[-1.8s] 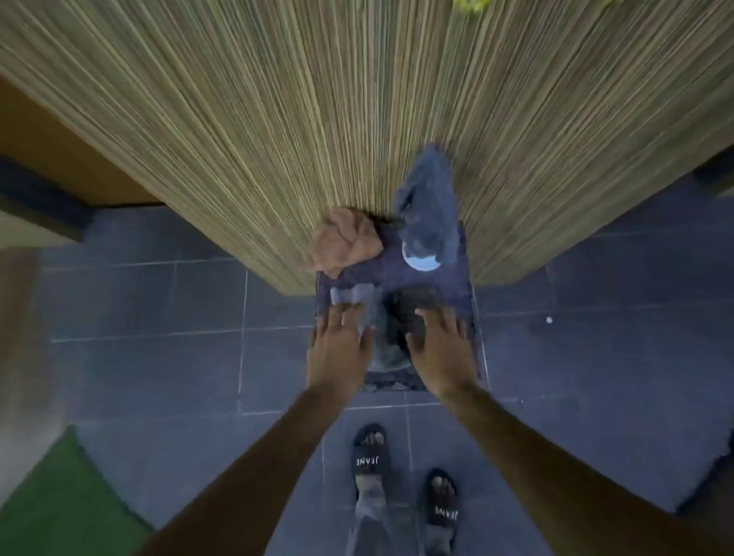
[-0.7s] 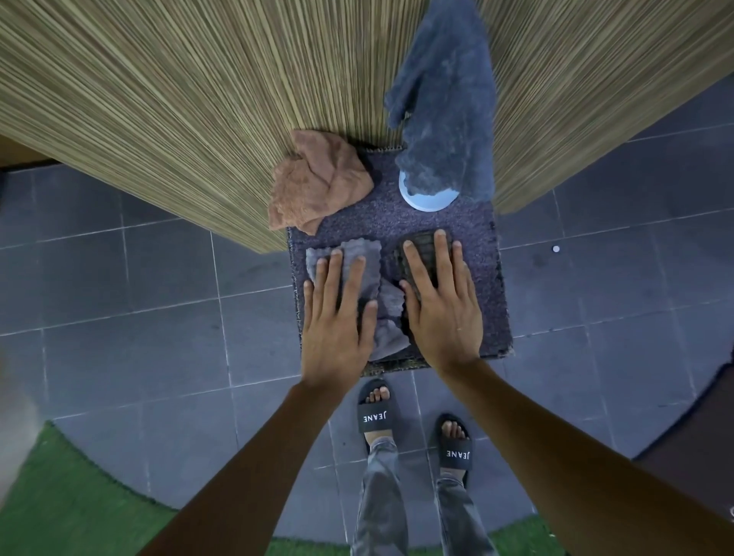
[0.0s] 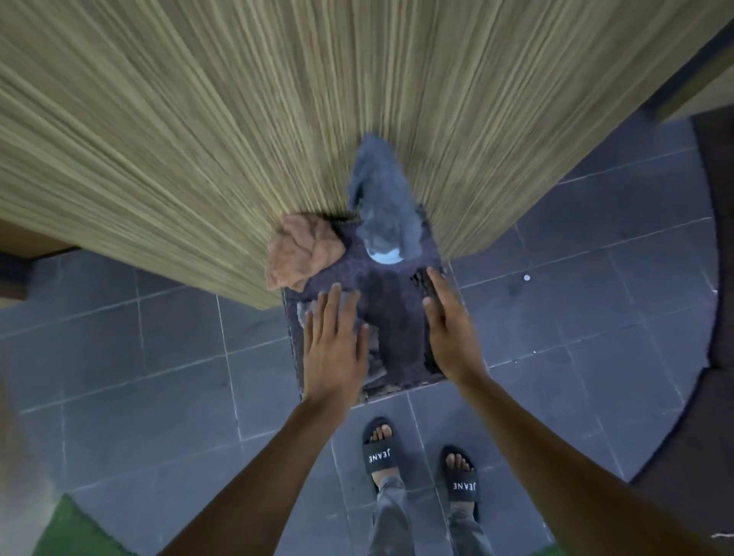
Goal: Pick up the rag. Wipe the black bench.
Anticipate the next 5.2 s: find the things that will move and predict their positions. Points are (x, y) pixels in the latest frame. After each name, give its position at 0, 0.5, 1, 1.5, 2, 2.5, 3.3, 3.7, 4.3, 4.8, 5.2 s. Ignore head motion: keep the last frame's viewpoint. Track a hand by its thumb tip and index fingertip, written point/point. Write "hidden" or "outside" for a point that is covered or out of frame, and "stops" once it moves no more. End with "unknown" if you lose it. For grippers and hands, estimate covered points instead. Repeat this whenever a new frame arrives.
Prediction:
dark gray folded rag: (428, 315) outside outside outside hidden hidden hidden hidden outside outside outside
left hand: (361, 325)/(350, 295) outside outside outside unknown
right hand: (426, 298)/(428, 269) outside outside unknown

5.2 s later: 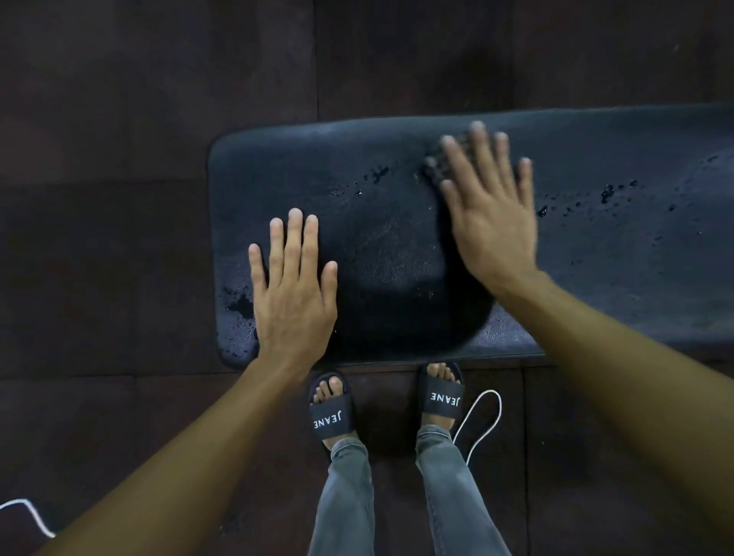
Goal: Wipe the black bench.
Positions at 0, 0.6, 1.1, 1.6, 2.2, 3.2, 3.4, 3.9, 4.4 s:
dark gray folded rag: (453, 170) (446, 141) (370, 141) (371, 189) (351, 150) (223, 182) (235, 269) (225, 254) (384, 214)
left hand: (325, 262)/(304, 221) (325, 262)/(303, 221) (324, 261)/(302, 220) (325, 262)/(304, 220) (402, 163)/(355, 130) (259, 205)/(228, 163) (279, 289)/(241, 254) (263, 270)/(223, 237) (436, 233)/(400, 195)
right hand: (450, 186)/(454, 144) (437, 163)/(442, 120) (368, 165)/(361, 125) (351, 218)/(359, 173) (454, 167)/(455, 132) (436, 175)/(458, 132) (436, 175)/(458, 132) (437, 175)/(459, 132) (464, 177)/(465, 145)

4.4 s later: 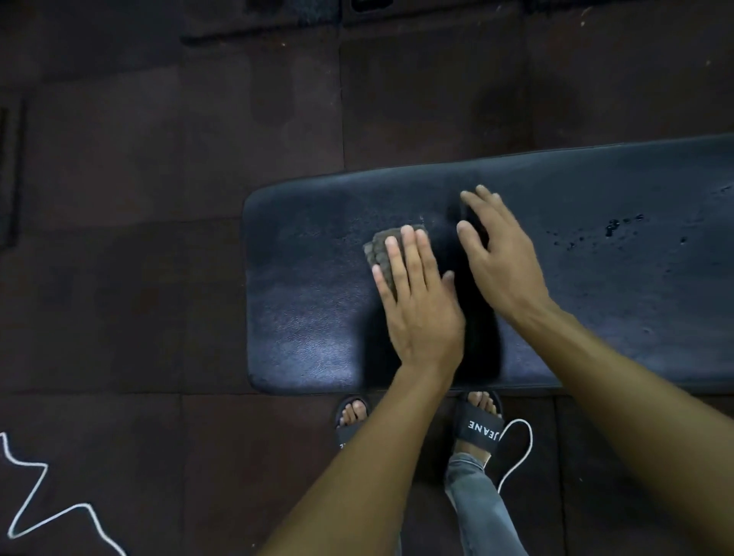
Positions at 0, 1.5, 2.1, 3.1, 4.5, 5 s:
dark gray folded rag: (393, 256) (569, 246) (606, 207) outside outside outside
left hand: (442, 272)/(409, 238) (508, 239)/(498, 201) (533, 245)/(507, 202) (616, 228)/(576, 180) outside outside
right hand: (465, 222)/(467, 191) (556, 274)/(565, 233) (586, 237)/(598, 195) outside outside outside

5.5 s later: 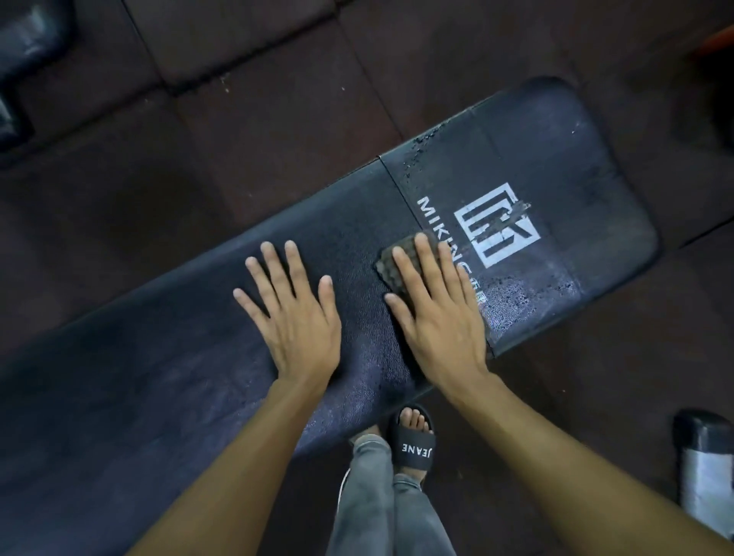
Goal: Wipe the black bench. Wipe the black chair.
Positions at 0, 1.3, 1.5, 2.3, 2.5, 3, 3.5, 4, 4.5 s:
dark gray folded rag: (409, 264) (535, 225) (482, 152) (608, 219) (480, 278) (497, 222) (520, 215) hidden hidden
left hand: (321, 279)/(283, 249) (406, 245)/(380, 208) (406, 244)/(379, 207) (404, 245)/(379, 207) (404, 244)/(379, 206) (404, 245)/(379, 207) (397, 226)/(366, 186) unknown
right hand: (396, 294)/(403, 251) (518, 249)/(529, 208) (472, 174)/(471, 134) (583, 234)/(604, 198) (462, 303)/(458, 263) (489, 250)/(492, 211) (520, 198)/(520, 159) unknown

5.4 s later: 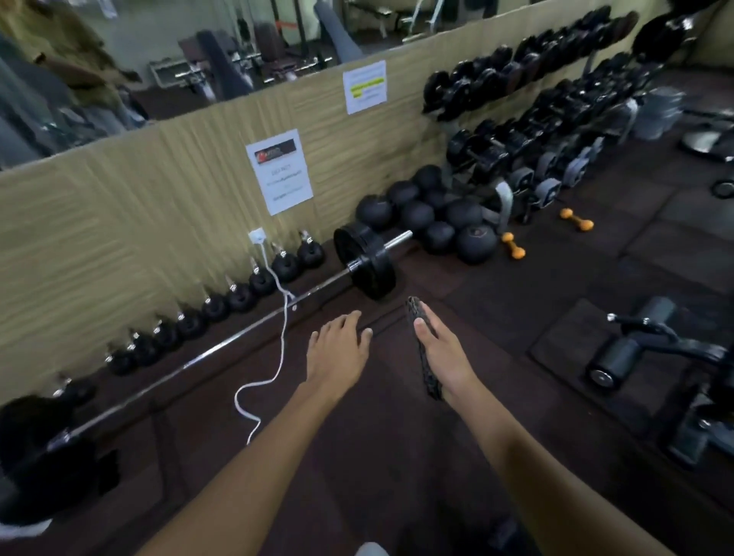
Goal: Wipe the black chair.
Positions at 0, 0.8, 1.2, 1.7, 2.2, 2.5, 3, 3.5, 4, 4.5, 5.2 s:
dark gray folded rag: (423, 347) outside outside outside outside outside outside outside outside outside outside
left hand: (366, 331)/(356, 313) (704, 283)/(710, 274) outside outside outside outside outside outside outside outside outside
right hand: (416, 319)/(418, 303) outside outside outside outside outside outside outside outside outside outside

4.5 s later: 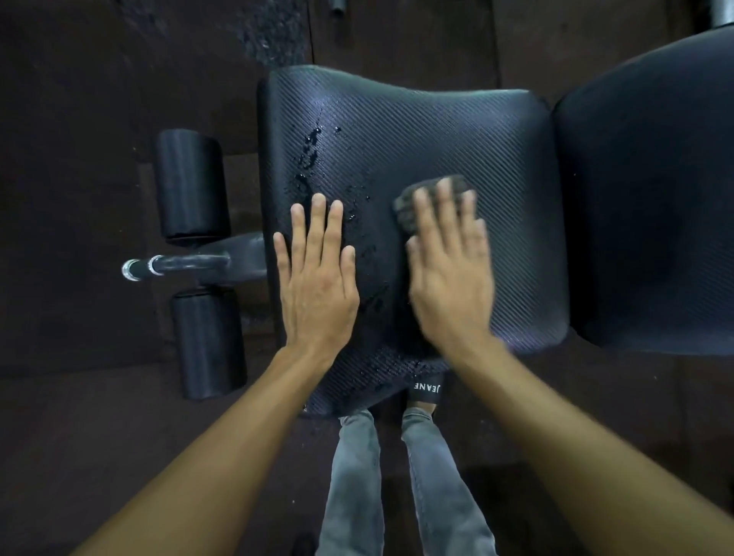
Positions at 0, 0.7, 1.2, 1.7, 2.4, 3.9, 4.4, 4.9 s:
dark gray folded rag: (432, 206) (451, 294) (421, 245) (316, 300) (326, 337) (279, 251) (274, 109) (330, 209)
left hand: (343, 248)/(328, 205) (343, 249)/(329, 204) (451, 257)/(433, 215) (342, 315)/(307, 276) (371, 344)/(330, 313) (287, 240)/(244, 238) (298, 110)/(249, 90) (363, 244)/(340, 196)
right hand: (420, 239)/(433, 194) (443, 322)/(454, 274) (509, 244)/(509, 211) (436, 270)/(449, 227) (447, 269)/(450, 226) (402, 171)/(418, 128) stops

